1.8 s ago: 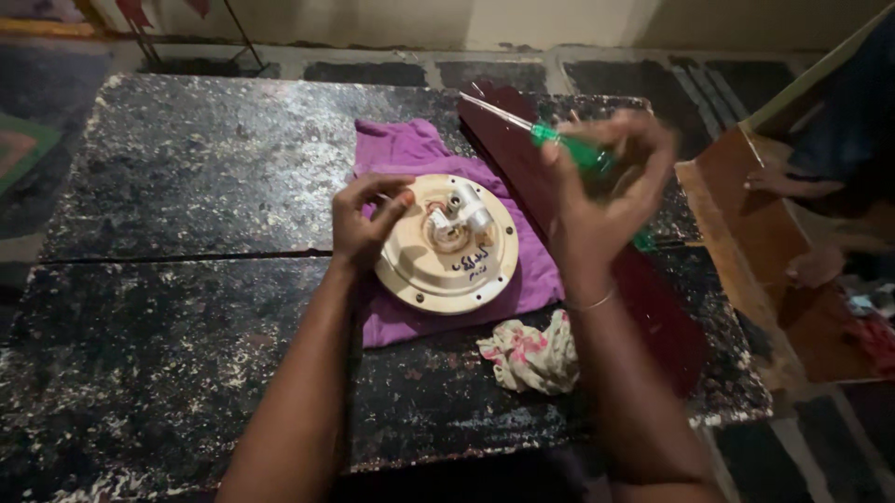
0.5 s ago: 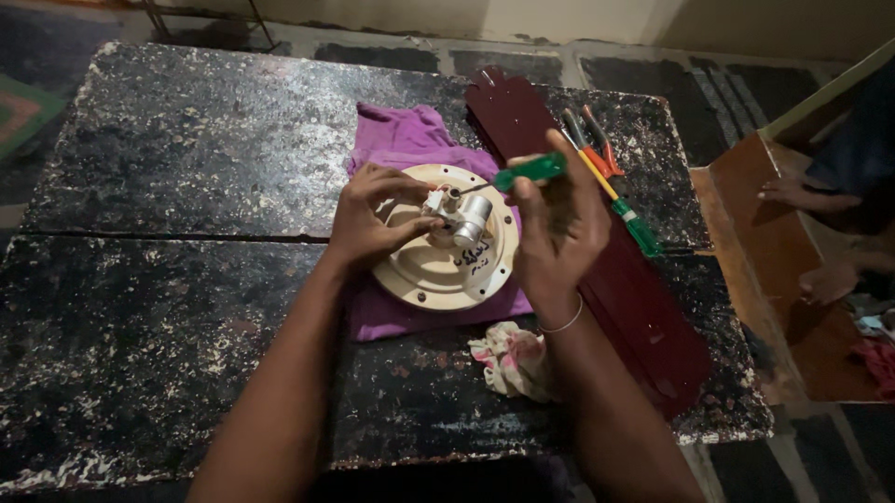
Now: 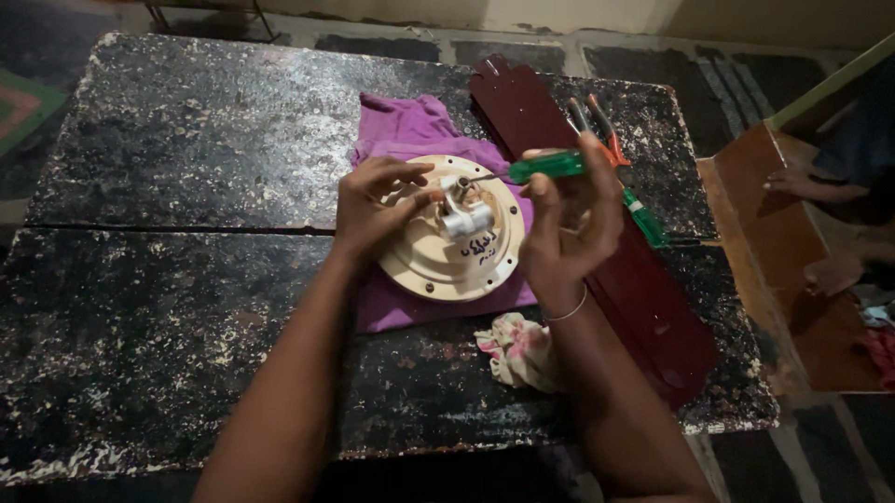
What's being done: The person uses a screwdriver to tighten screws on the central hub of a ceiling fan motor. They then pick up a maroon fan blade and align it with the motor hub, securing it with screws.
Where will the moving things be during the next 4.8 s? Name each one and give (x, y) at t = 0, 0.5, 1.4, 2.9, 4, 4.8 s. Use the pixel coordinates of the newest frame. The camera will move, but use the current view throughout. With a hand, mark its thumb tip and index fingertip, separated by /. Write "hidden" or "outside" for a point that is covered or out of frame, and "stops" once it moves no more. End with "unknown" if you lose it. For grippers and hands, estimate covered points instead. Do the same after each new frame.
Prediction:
small green screwdriver: (520, 172) (529, 163) (522, 168) (536, 155) (541, 154) (497, 176)
left hand: (435, 195)/(430, 169) (441, 217)/(432, 164) (397, 164)/(417, 156) (387, 160)/(416, 159) (389, 161)/(419, 163) (394, 161)/(419, 167)
right hand: (539, 170)/(587, 131) (551, 158)/(591, 125) (542, 155)/(573, 122) (557, 127)/(586, 107) (563, 134)/(595, 108) (503, 160)/(528, 134)

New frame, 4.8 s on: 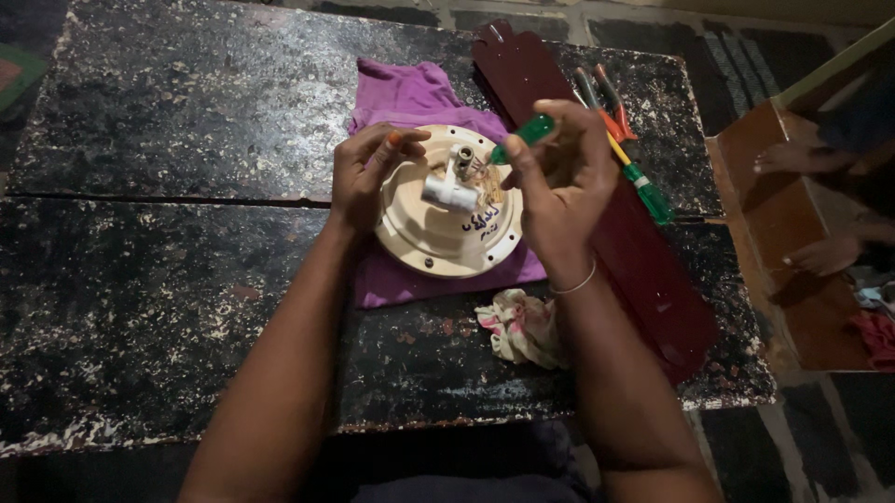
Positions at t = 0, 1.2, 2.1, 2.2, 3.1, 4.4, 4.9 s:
small green screwdriver: (506, 151) (531, 123) (491, 139) (526, 133) (636, 117) (675, 188) (672, 187)
left hand: (395, 133)/(420, 141) (396, 133)/(420, 134) (365, 128)/(410, 118) (369, 128)/(411, 117) (383, 128)/(413, 126) (394, 131)/(415, 135) (394, 133)/(413, 136)
right hand: (513, 134)/(541, 106) (550, 121)/(584, 96) (508, 134)/(541, 113) (544, 132)/(586, 111) (667, 104)/(723, 84) (689, 193)/(685, 186) (558, 183)/(598, 141)

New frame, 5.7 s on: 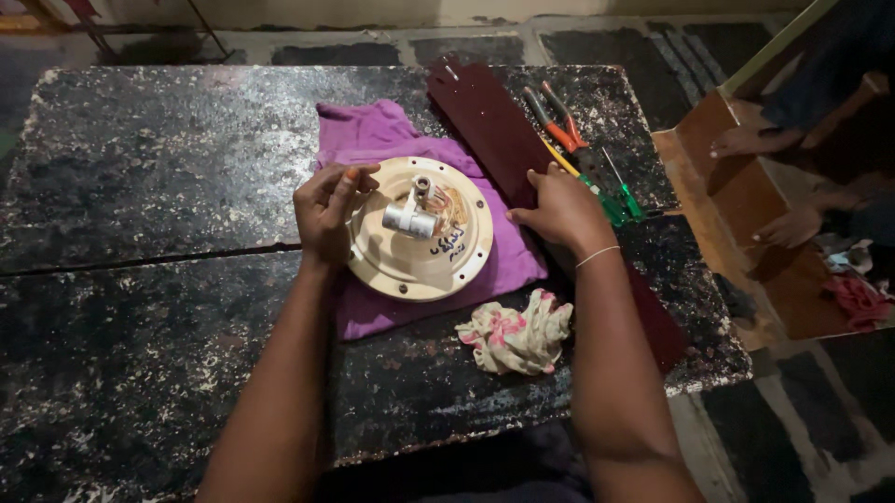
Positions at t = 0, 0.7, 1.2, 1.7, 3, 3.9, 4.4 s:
cream ceiling fan motor: (418, 229) (418, 227) (412, 231) (419, 228) (418, 226) (412, 203) (412, 202)
left hand: (353, 174)/(370, 171) (325, 159)/(355, 155) (302, 161)/(351, 150) (359, 170)/(370, 162) (367, 190)/(344, 226) (355, 176)/(337, 164) (348, 185)/(334, 173)
right hand: (511, 221)/(533, 171) (531, 200)/(539, 186) (523, 206)/(529, 190) (525, 208)/(532, 178) (475, 222)/(481, 197) (578, 170)/(583, 154) (612, 191)/(613, 186)

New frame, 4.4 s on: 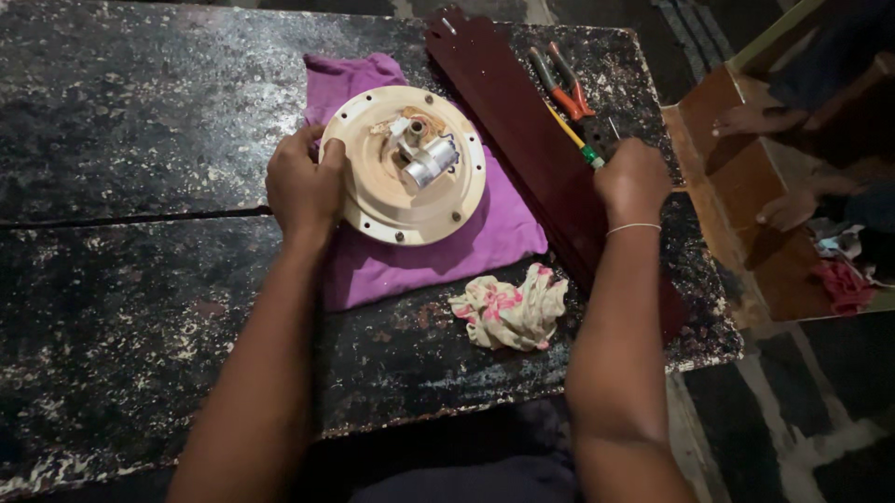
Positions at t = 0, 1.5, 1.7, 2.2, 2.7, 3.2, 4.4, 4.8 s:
large green screwdriver with yellow shaft: (590, 154) (612, 135) (585, 123) (607, 115) (548, 132) (535, 137) (505, 159) (523, 146)
right hand: (614, 165)/(615, 158) (677, 86)/(719, 57) (582, 97)/(658, 51) (579, 113)/(692, 51) (521, 126)/(626, 55) (504, 134)/(604, 61) (487, 174)/(519, 89) (504, 150)/(556, 82)

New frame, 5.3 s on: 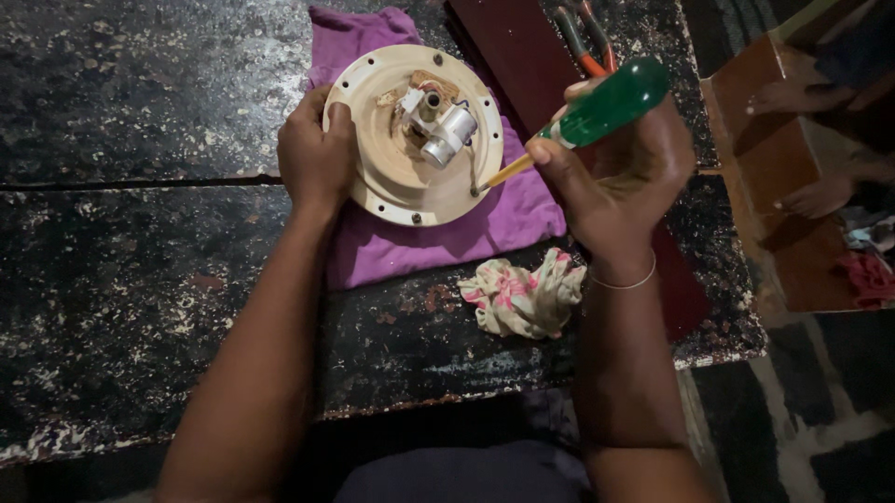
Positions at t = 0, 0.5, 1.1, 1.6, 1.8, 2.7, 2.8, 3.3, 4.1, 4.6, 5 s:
large green screwdriver with yellow shaft: (551, 138) (556, 142) (572, 121) (667, 128) (657, 132) (641, 129) (642, 130) (639, 129) (624, 151) (625, 156) (594, 152)
left hand: (338, 105)/(340, 89) (335, 108)/(333, 90) (337, 106)/(336, 90) (305, 81)/(318, 135) (290, 72)/(318, 100) (327, 89)/(333, 97) (327, 89)/(333, 95) (324, 88)/(331, 98) (316, 87)/(321, 95) stops
right hand: (540, 136)/(578, 94) (550, 141)/(582, 105) (592, 93)/(603, 60) (741, 107)/(723, 72) (720, 102)/(696, 76) (693, 91)/(661, 79) (695, 90)/(662, 80) (694, 90)/(662, 78) (684, 117)/(655, 127) (695, 135)/(647, 151) (620, 124)/(626, 106)

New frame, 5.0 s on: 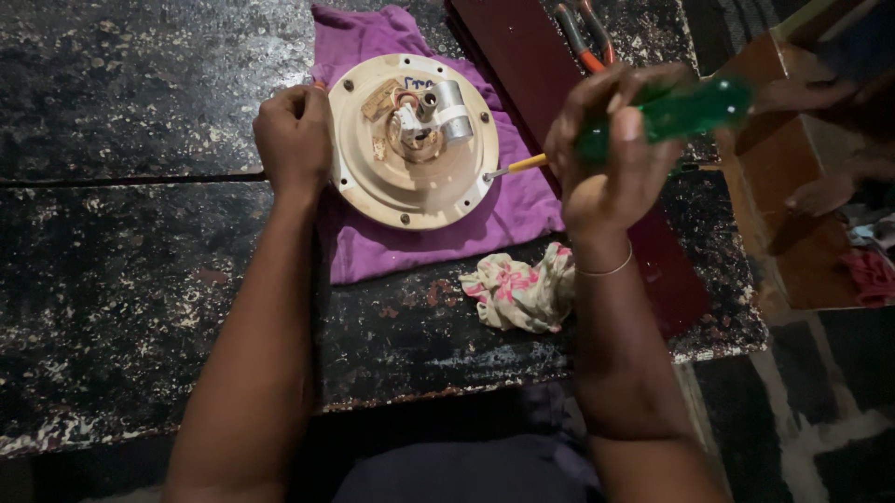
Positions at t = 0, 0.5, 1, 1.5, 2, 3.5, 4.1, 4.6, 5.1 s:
large green screwdriver with yellow shaft: (592, 144) (607, 95) (595, 79) (575, 104) (566, 104) (583, 88) (576, 86) (581, 93) (572, 84)
right hand: (617, 115)/(624, 98) (593, 87)/(638, 41) (572, 76)/(623, 32) (557, 101)/(586, 50) (570, 102)/(589, 39) (586, 88)/(642, 16) (580, 84)/(690, 11) (585, 83)/(654, 21) (574, 74)/(643, 18)

